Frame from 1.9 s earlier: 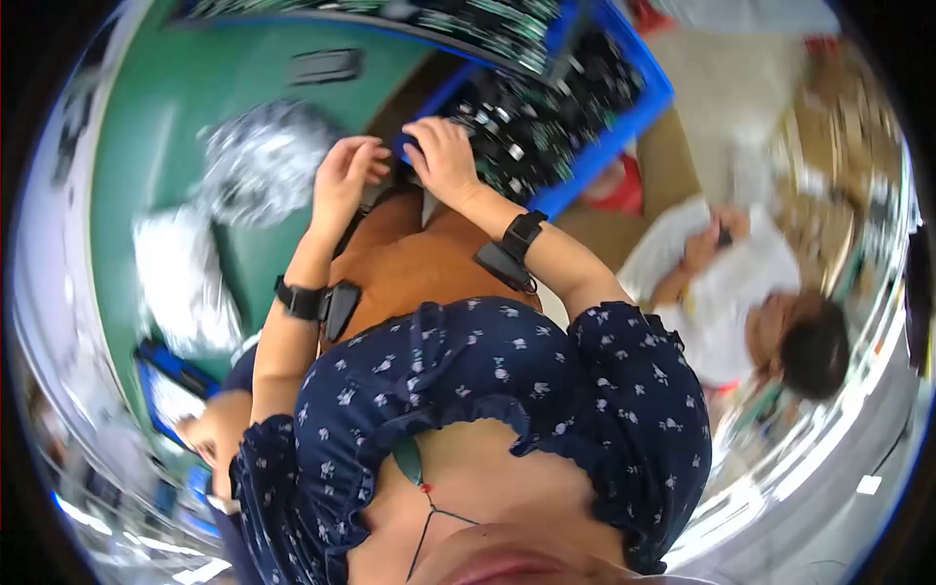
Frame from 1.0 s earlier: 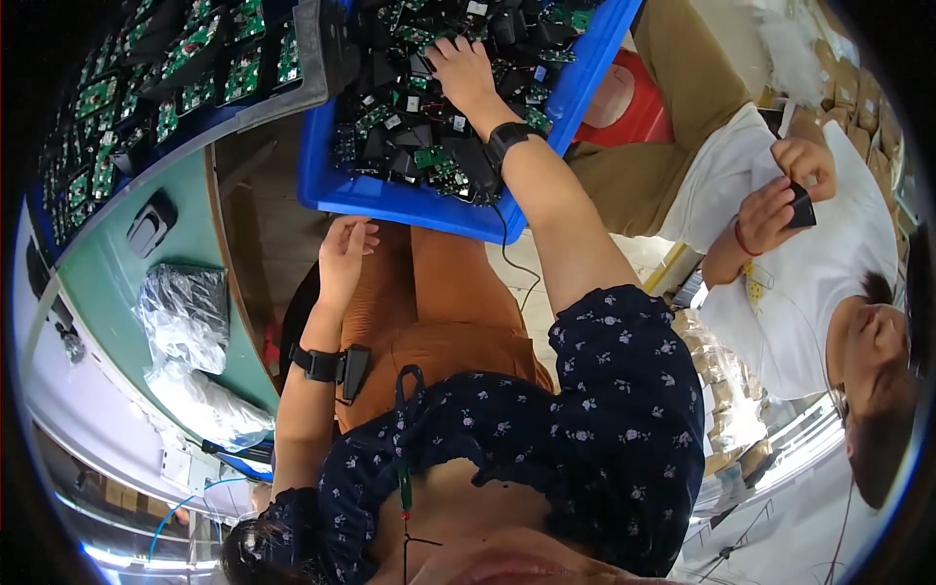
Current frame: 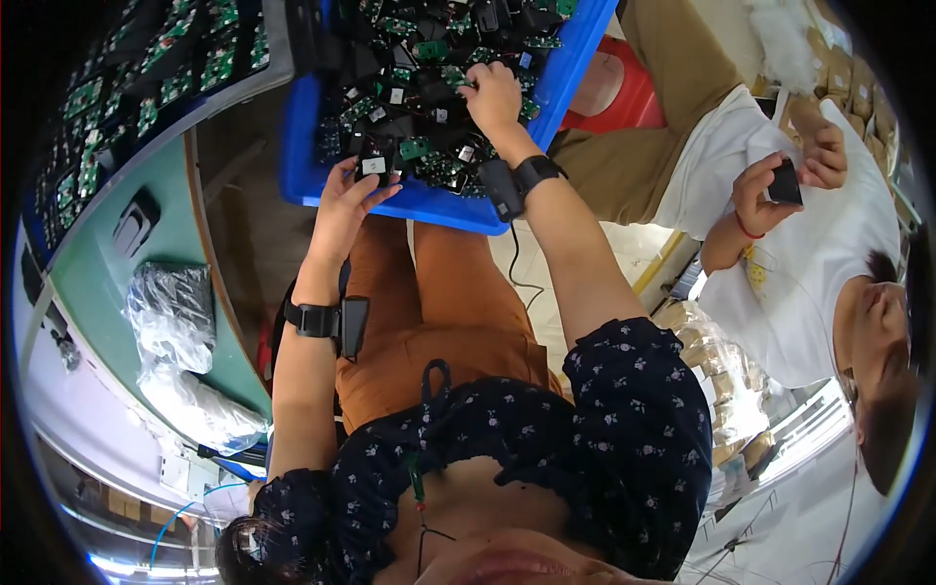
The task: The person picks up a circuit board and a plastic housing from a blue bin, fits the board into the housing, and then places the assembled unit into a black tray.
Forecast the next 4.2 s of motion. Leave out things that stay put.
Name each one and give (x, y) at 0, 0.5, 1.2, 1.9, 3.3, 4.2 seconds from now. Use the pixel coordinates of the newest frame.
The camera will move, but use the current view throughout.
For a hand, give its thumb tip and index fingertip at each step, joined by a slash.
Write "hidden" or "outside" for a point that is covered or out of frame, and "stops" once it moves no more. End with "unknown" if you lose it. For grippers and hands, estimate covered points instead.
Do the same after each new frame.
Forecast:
black plastic housing: (376, 158) (357, 192) (320, 318) (269, 388) (352, 528) outside
green circuit board: (465, 80) (455, 192) (378, 456) (318, 437) (373, 545) outside
left hand: (377, 175)/(373, 158) (402, 228)/(356, 164) (394, 349)/(301, 264) (374, 414)/(236, 341) (394, 545)/(373, 513) outside
right hand: (468, 85)/(473, 73) (479, 208)/(468, 198) (433, 480)/(437, 437) (386, 520)/(388, 473) (397, 582)/(433, 576) (410, 578)/outside

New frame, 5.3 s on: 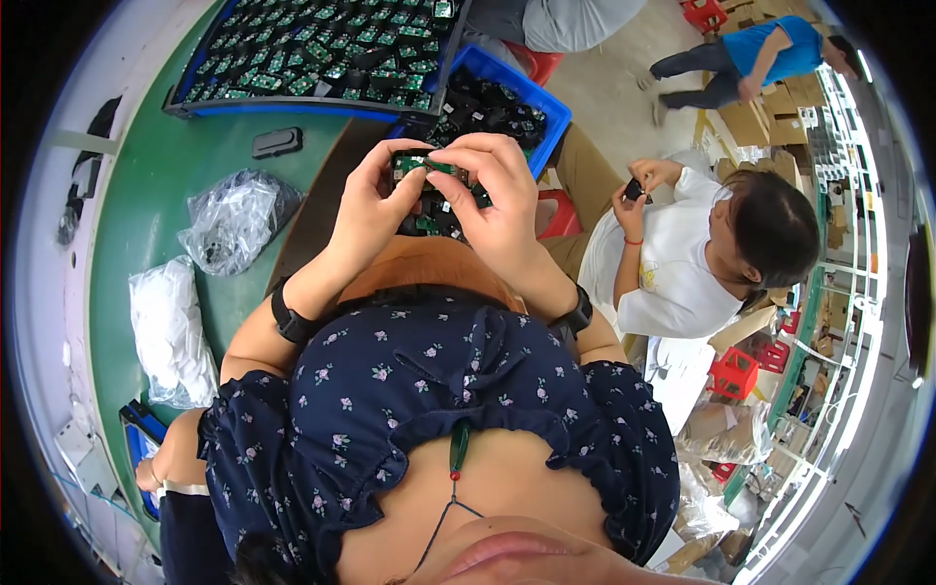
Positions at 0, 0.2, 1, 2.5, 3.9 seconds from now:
left hand: (425, 171)/(429, 150) (428, 176)/(431, 154) (427, 182)/(420, 142) (423, 183)/(414, 146) (422, 176)/(407, 136)
right hand: (435, 182)/(449, 156) (435, 177)/(438, 161) (466, 160)/(471, 160) (442, 182)/(449, 176) (448, 159)/(460, 149)

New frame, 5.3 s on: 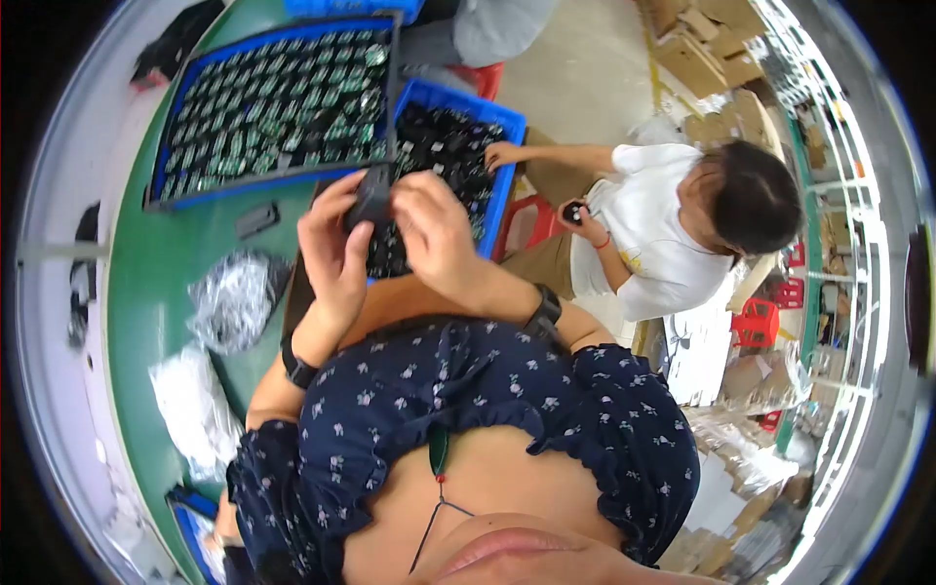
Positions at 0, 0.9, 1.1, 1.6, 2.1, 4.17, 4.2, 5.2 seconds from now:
black plastic housing: (371, 199) (286, 222) (240, 173) (204, 154) hidden hidden hidden hidden
green circuit board: hidden (295, 213) (246, 163) hidden hidden hidden hidden hidden
left hand: (373, 223)/(353, 198) (291, 225)/(278, 205) (246, 172)/(235, 170) (217, 146)/(208, 146) (348, 273)/(354, 261) (391, 250)/(387, 238) (396, 254)/(390, 237) (397, 236)/(385, 227)
right hand: (403, 206)/(400, 197) (320, 214)/(324, 214) (349, 207)/(351, 211) (410, 238)/(413, 243) (439, 239)/(440, 230) (397, 242)/(395, 227) (399, 240)/(398, 226) (400, 235)/(396, 234)

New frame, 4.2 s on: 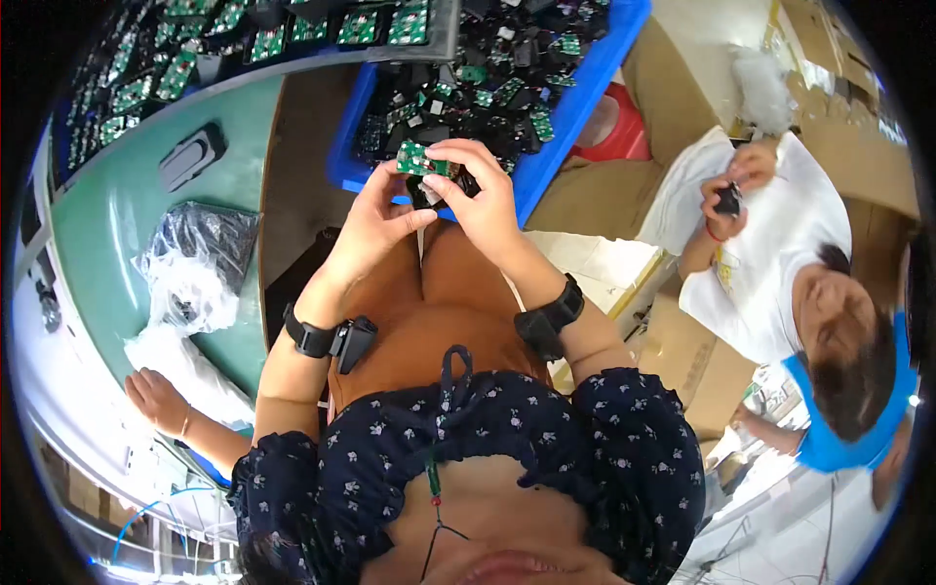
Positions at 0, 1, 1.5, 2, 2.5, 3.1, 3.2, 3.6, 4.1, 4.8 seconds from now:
black plastic housing: (420, 190) (453, 297) (378, 466) (413, 508) (410, 504) (429, 507) (432, 507) (430, 503) (430, 501) (437, 498)
green circuit board: (424, 159) (472, 324) (390, 477) (414, 513) (416, 510) (426, 512) (430, 512) (433, 511) (430, 511) (440, 505)
left hand: (427, 201)/(417, 160) (454, 317)/(424, 268) (376, 476)/(362, 463) (408, 516)/(396, 510) (414, 511)/(399, 503) (427, 516)/(418, 506) (430, 516)/(419, 506) (429, 511)/(419, 502) (430, 509)/(419, 500) (437, 506)/(427, 496)
right hand: (433, 176)/(434, 153) (466, 342)/(458, 346) (390, 490)/(391, 500) (408, 522)/(409, 524) (408, 520)/(406, 523) (418, 522)/(418, 525) (421, 521)/(421, 524) (432, 520)/(435, 526) stops

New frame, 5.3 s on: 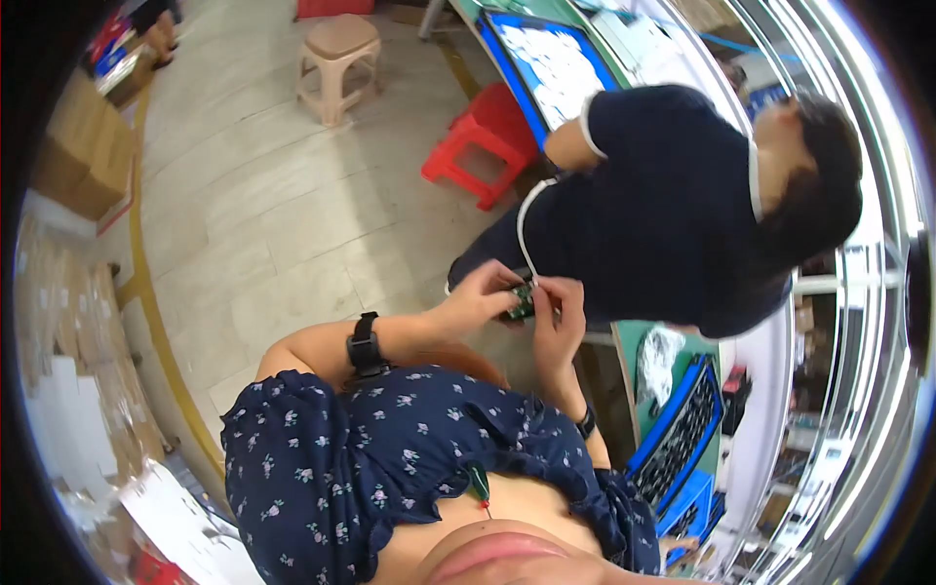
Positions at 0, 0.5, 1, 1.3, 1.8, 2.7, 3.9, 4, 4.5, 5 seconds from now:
black plastic housing: (515, 300) (529, 284) (541, 299) (540, 307) (527, 303) (546, 317) (652, 477) (651, 483) (647, 493) (666, 491)
green circuit board: (522, 300) (549, 286) (558, 305) (555, 306) (542, 309) (556, 325) (653, 488) (651, 493) (648, 497) (672, 497)
left hand: (520, 296)/(524, 282) (532, 286)/(540, 266) (551, 310)/(556, 285) (541, 287)/(552, 287) (540, 315)/(547, 297) (551, 339)/(560, 315) (644, 488)/(650, 478) (643, 494)/(648, 484) (645, 501)/(642, 499) (667, 491)/(667, 492)
right hand: (541, 290)/(543, 283) (567, 295)/(577, 293) (584, 309)/(594, 308) (581, 308)/(590, 306) (568, 311)/(577, 307) (582, 329)/(590, 329) (657, 492)/(659, 495) (654, 499)/(656, 501) (650, 507)/(652, 511) (670, 508)/(676, 512)

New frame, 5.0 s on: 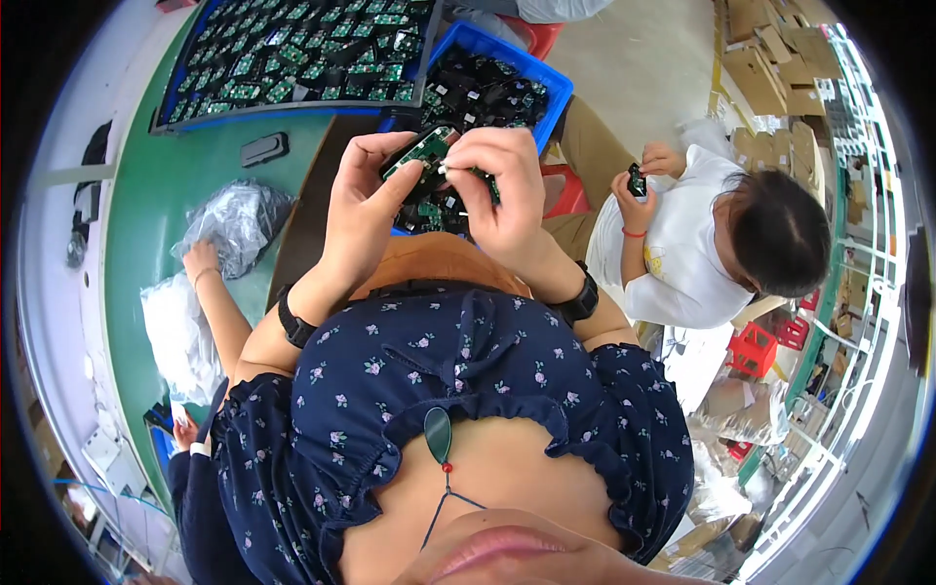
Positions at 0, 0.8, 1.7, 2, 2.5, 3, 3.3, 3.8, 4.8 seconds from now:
black plastic housing: (412, 158) (439, 155) (430, 181) (428, 190) (440, 209) (376, 210) (386, 327) (406, 447) (385, 511)
green circuit board: (421, 156) (451, 169) (448, 197) (441, 208) (461, 216) hidden hidden hidden (382, 510)
left hand: (411, 166)/(413, 137) (419, 155)/(433, 139) (417, 178)/(425, 161) (413, 183)/(420, 168) (445, 213)/(453, 199) (370, 204)/(374, 189) (381, 305)/(400, 283) (402, 454)/(388, 439) (385, 517)/(371, 502)
right hand: (456, 164)/(463, 152) (474, 145)/(490, 131) (468, 172)/(472, 163) (459, 198)/(471, 181) (459, 217)/(470, 211) (393, 185)/(398, 180) (374, 310)/(377, 302) (396, 462)/(392, 461) (382, 511)/(376, 508)

